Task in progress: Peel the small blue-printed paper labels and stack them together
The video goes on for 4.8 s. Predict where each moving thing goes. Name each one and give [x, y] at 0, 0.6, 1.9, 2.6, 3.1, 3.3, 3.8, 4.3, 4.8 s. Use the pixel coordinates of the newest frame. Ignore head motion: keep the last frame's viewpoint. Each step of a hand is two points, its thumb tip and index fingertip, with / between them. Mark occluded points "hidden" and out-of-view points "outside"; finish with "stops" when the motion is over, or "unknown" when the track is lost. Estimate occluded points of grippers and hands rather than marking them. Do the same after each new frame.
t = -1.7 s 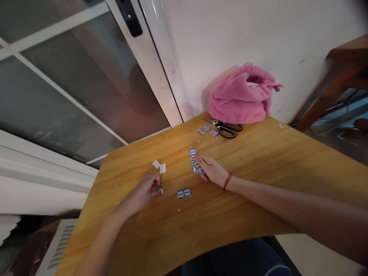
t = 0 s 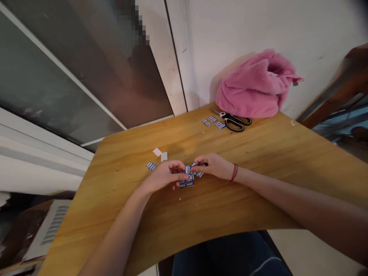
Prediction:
bunch of blue-printed labels: [191, 171] [189, 169] [190, 165] [191, 165] [193, 168] [195, 172] [194, 170] [191, 165] [191, 161]
left hand: [190, 177]/[185, 175] [185, 169]/[185, 172] [187, 166]/[190, 167] [189, 166]/[191, 168] [188, 168]/[191, 170] [189, 171]/[192, 175] [190, 168]/[193, 167] [190, 164]/[191, 165] [187, 161]/[191, 162]
right hand: [189, 171]/[196, 173] [190, 166]/[200, 168] [192, 160]/[197, 158] [193, 160]/[198, 161] [193, 166]/[191, 158] [194, 174]/[192, 167] [191, 171]/[202, 170] [190, 163]/[196, 171] [191, 160]/[196, 167]

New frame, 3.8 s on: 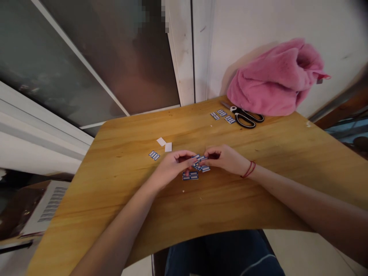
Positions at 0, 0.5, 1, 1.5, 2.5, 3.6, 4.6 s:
bunch of blue-printed labels: [201, 163] [198, 158] [199, 153] [196, 155] [201, 158] [196, 158] [197, 158]
left hand: [198, 160]/[200, 159] [198, 156]/[198, 157] [195, 153]/[198, 154] [194, 151]/[196, 153] [200, 160]/[199, 158] [192, 161]/[193, 160] [193, 160]/[194, 161]
right hand: [199, 164]/[208, 164] [198, 156]/[202, 164] [199, 152]/[202, 160] [199, 154]/[200, 161] [202, 158]/[197, 155] [200, 159]/[198, 155] [201, 159]/[200, 157]

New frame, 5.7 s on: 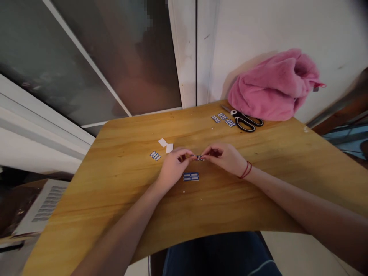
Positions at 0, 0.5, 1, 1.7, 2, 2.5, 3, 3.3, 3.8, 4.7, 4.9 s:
bunch of blue-printed labels: [199, 157] [225, 126] [222, 127] stops
left hand: [194, 157]/[195, 158] [192, 157]/[192, 146] [194, 160]/[197, 149] [194, 161]/[198, 152] [194, 161]/[199, 152] stops
right hand: [202, 158]/[203, 159] [227, 128]/[225, 126] [224, 127]/[222, 128] [225, 127]/[223, 126] [218, 126]/[223, 126] [215, 126]/[223, 123] [218, 125]/[224, 122] [219, 125]/[225, 121] [220, 125]/[227, 121] [222, 128]/[228, 126] [223, 128]/[228, 125]

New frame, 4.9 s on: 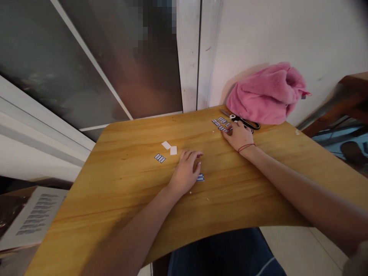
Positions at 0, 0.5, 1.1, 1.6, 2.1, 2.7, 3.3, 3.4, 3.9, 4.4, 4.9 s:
small blue-printed label: [160, 158] [160, 158] [160, 158] [160, 158] [160, 158] [160, 158] [160, 158] [160, 158] [159, 157] [193, 165] [193, 159]
white-backed paper label: [166, 145] [166, 145] [166, 145] [170, 150] [173, 150] [187, 157] [198, 162] stops
white-backed paper label: [174, 150] [174, 150] [174, 150] [174, 152] [176, 151] [196, 160] [199, 160] stops
left hand: [198, 163]/[204, 156] [197, 161]/[203, 155] [166, 147]/[162, 143] [174, 153]/[170, 147] [176, 153]/[174, 149] [188, 157]/[191, 157] [188, 156]/[189, 149] [175, 151]/[174, 145] [166, 160]/[160, 154] [195, 164]/[195, 160] [199, 178]/[197, 171]
right hand: [223, 131]/[228, 128] [223, 130]/[228, 127] [212, 148]/[212, 146] [212, 149]/[211, 148] [212, 150]/[210, 150] [205, 166]/[196, 162] [211, 161]/[201, 162] [209, 162]/[199, 161] [208, 163]/[197, 161] [206, 164]/[202, 165] [206, 166]/[206, 168]

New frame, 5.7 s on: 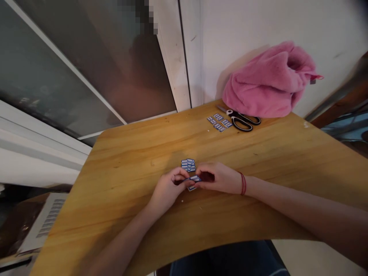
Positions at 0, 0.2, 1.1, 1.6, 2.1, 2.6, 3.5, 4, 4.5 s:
larger blue-printed label: [193, 185] [194, 184] [196, 183] [198, 194] stops
small stack of blue-printed labels: [193, 179] [192, 176] [179, 169] [188, 164] [187, 165] [190, 165] [196, 166] stops
left hand: [194, 180]/[188, 181] [193, 178]/[192, 179] [182, 168]/[183, 171] [187, 163]/[185, 159] [190, 168]/[184, 163] [189, 168]/[189, 165] [193, 168]/[195, 166] [197, 169]/[195, 165] [194, 170]/[193, 168]
right hand: [195, 185]/[201, 181] [195, 182]/[203, 181] [195, 178]/[199, 179] [197, 188]/[200, 182] [203, 171]/[195, 170] [206, 162]/[200, 163] [198, 168]/[199, 167] stops

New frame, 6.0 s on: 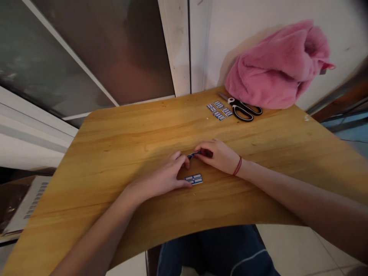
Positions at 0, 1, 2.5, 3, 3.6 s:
larger blue-printed label: [194, 180] [192, 156] stops
left hand: [191, 181]/[186, 170] [190, 159]/[186, 154] [186, 159]/[187, 152] stops

